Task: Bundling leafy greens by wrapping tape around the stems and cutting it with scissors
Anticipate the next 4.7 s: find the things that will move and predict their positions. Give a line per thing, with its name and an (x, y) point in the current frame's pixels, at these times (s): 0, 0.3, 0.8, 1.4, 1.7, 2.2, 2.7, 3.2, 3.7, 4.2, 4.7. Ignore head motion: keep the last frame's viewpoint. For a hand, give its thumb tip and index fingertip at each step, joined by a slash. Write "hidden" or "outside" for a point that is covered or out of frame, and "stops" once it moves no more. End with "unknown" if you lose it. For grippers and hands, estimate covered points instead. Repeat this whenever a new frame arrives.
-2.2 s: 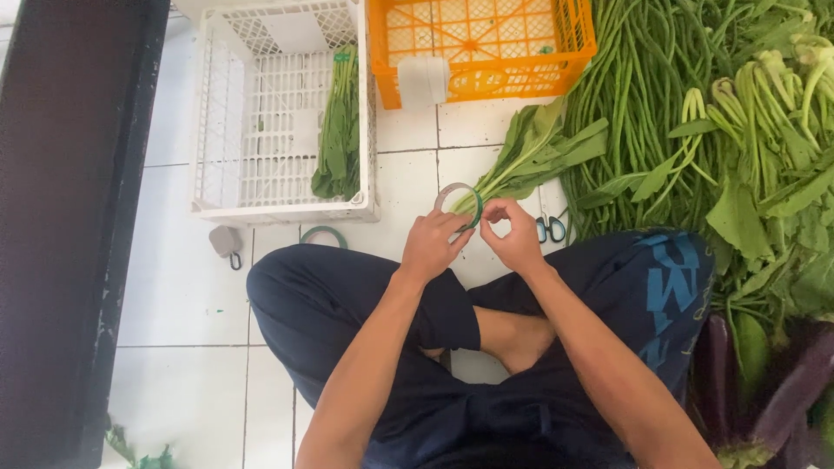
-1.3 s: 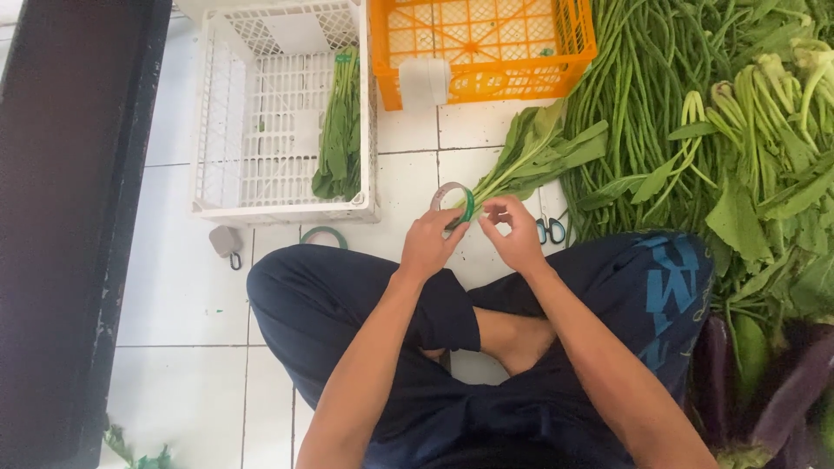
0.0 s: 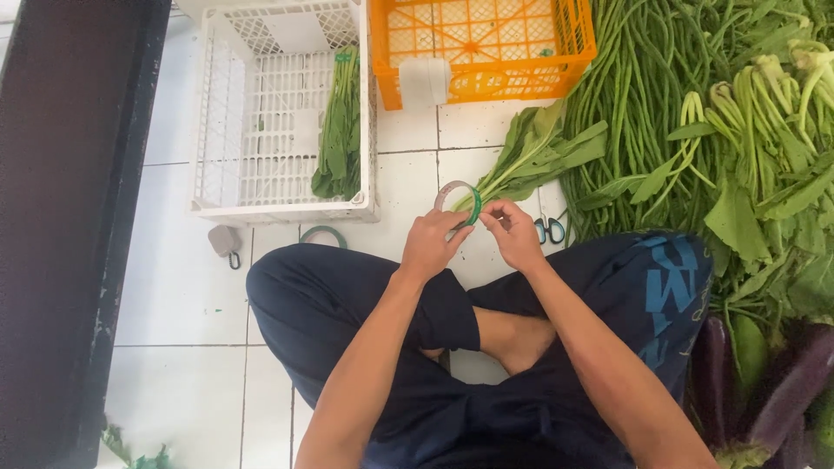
green tape roll: (459, 205) (454, 203) (455, 205) (459, 208) (459, 208) (457, 209) (460, 212) (465, 221) (468, 222) (470, 230) (467, 230)
left hand: (474, 226)/(471, 218) (469, 224)/(467, 215) (470, 226)/(470, 219) (471, 230)/(471, 221) (473, 230)/(473, 222) (471, 229)/(473, 221) (476, 232)/(474, 223) (479, 242)/(474, 230) (476, 242)/(476, 235) (478, 245)/(485, 213) (477, 241)/(480, 215)

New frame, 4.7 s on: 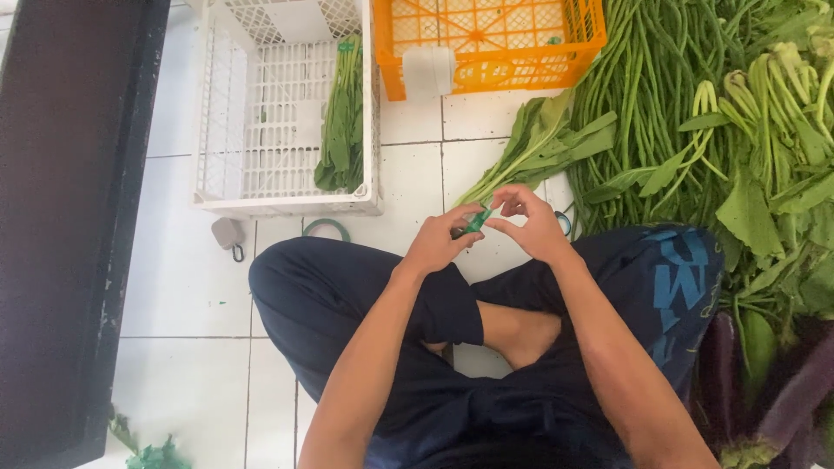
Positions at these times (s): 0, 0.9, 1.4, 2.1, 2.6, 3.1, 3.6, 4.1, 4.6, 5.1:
green tape roll: (470, 223) (487, 220) (483, 217) (462, 225) (463, 244) (473, 250) (477, 261) stops
left hand: (481, 234)/(484, 208) (488, 240)/(492, 232) (488, 233)/(490, 239) (474, 232)/(477, 237) (474, 239)/(472, 235) (478, 252)/(488, 231) (489, 260)/(493, 234) (485, 262)/(498, 240) stops
right hand: (487, 223)/(496, 197) (509, 196)/(508, 195) (510, 194)/(509, 193) (512, 201)/(515, 200) (507, 206)/(510, 204) (512, 198)/(513, 196) (508, 199)/(510, 198) (509, 199)/(510, 197) (508, 199)/(507, 198) (528, 189)/(533, 182)

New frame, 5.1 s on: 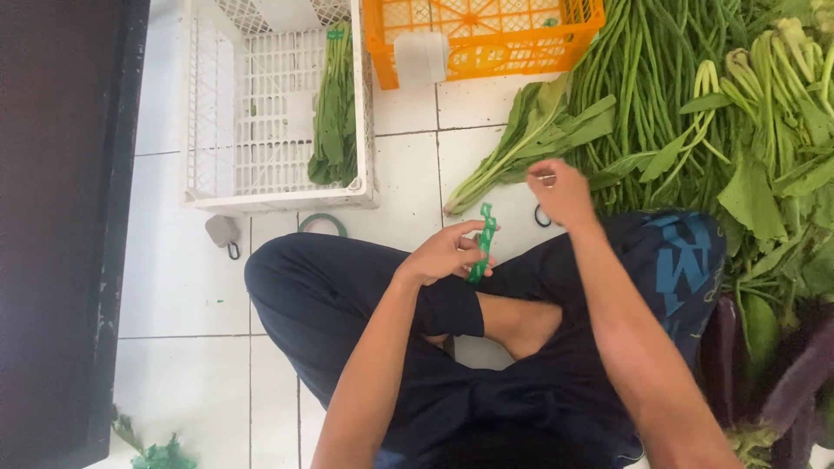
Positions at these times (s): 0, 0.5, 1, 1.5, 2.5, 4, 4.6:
green tape roll: (477, 259) (477, 243) (471, 243) (473, 239) (472, 234) (469, 239) (471, 242)
black-handled scissors: (542, 215) (537, 209) (547, 211) (559, 215) (568, 210) (541, 219) (552, 212)
strip of green tape: (487, 219) (476, 200) (472, 200) (473, 196) (469, 190) (465, 191) (474, 196)
left hand: (482, 255)/(497, 230) (480, 241)/(490, 209) (475, 241)/(482, 209) (477, 236)/(479, 206) (475, 229)/(481, 202) (475, 234)/(464, 196) (482, 238)/(475, 202)
right hand: (527, 178)/(532, 171) (535, 217)/(552, 204) (552, 232)/(573, 204) (568, 233)/(578, 220) (579, 220)/(588, 214) (553, 232)/(548, 225) (554, 225)/(565, 237)

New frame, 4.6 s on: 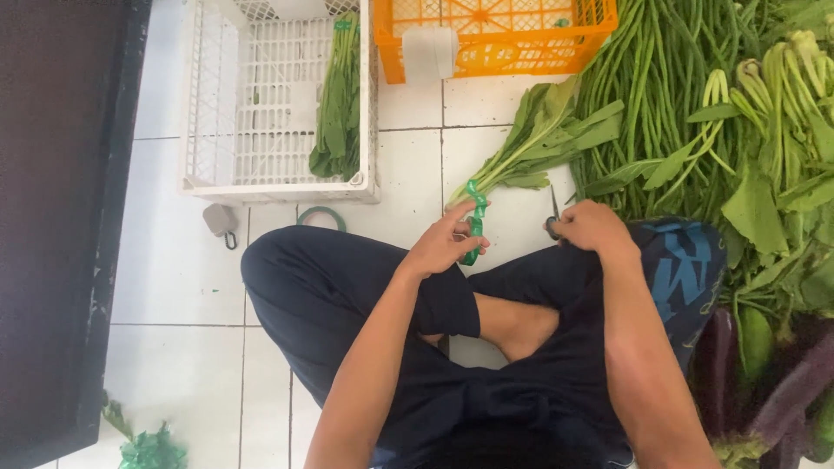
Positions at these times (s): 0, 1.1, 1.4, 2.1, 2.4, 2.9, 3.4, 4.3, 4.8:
green tape roll: (472, 242) (487, 257) (481, 256) (481, 259) (481, 258) (479, 257) (431, 226) (415, 217) (415, 217)
black-handled scissors: (555, 216) (542, 228) stops
strip of green tape: (477, 197) (507, 224) (510, 214) (509, 212) (509, 214) (506, 212) (528, 189) (510, 191) (485, 174)
left hand: (483, 239)/(478, 203) (488, 263)/(509, 234) (488, 263)/(504, 229) (489, 263)/(501, 220) (488, 264)/(501, 222) (490, 259)/(498, 216) (442, 242)/(434, 199) (457, 209)/(453, 179) (453, 201)/(456, 167)
right hand: (555, 229)/(565, 241) (508, 209)/(507, 204) (523, 196)/(523, 193) (522, 200)/(527, 193) (522, 201)/(526, 185) (526, 198)/(528, 193) (550, 178)/(555, 176) (521, 187)/(525, 177) (494, 171)/(494, 161)

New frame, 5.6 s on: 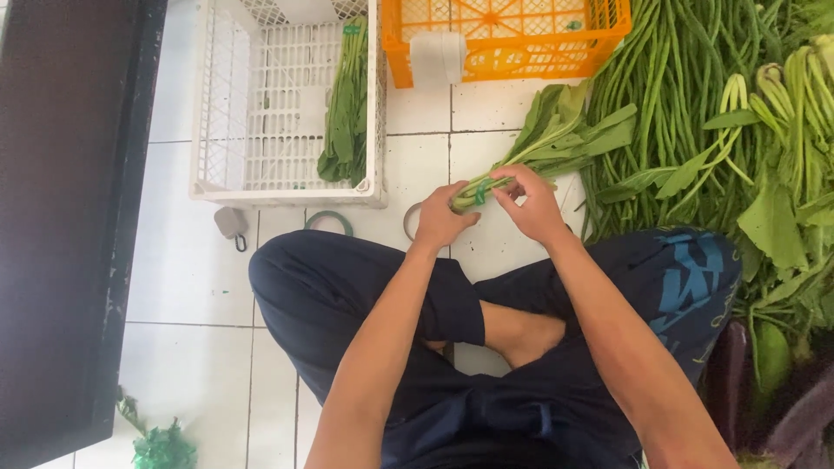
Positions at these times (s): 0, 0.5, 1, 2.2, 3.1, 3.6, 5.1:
left hand: (479, 215)/(465, 182) (480, 212)/(466, 184) (481, 207)/(468, 184) (479, 201)/(472, 188) (474, 199)/(472, 197) (472, 205)/(458, 184) (476, 212)/(459, 183)

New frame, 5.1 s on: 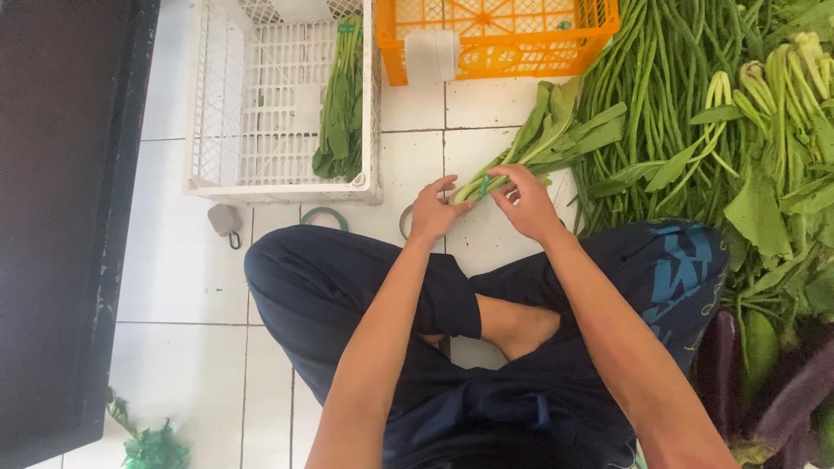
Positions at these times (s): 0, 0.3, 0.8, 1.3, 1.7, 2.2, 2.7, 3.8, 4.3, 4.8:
left hand: (471, 206)/(454, 179) (478, 213)/(461, 190) (477, 217)/(463, 190) (482, 223)/(468, 194) (482, 223)/(470, 195) (483, 221)/(469, 194) (483, 221)/(470, 193) (480, 219)/(466, 191) (481, 219)/(467, 191) (480, 217)/(473, 195)
right hand: (493, 190)/(488, 170) (495, 191)/(488, 173) (498, 184)/(489, 173) (492, 189)/(489, 180) (492, 189)/(490, 179) (491, 194)/(486, 180) (491, 197)/(485, 180) (493, 197)/(487, 181) (494, 200)/(482, 181) (495, 201)/(485, 188)

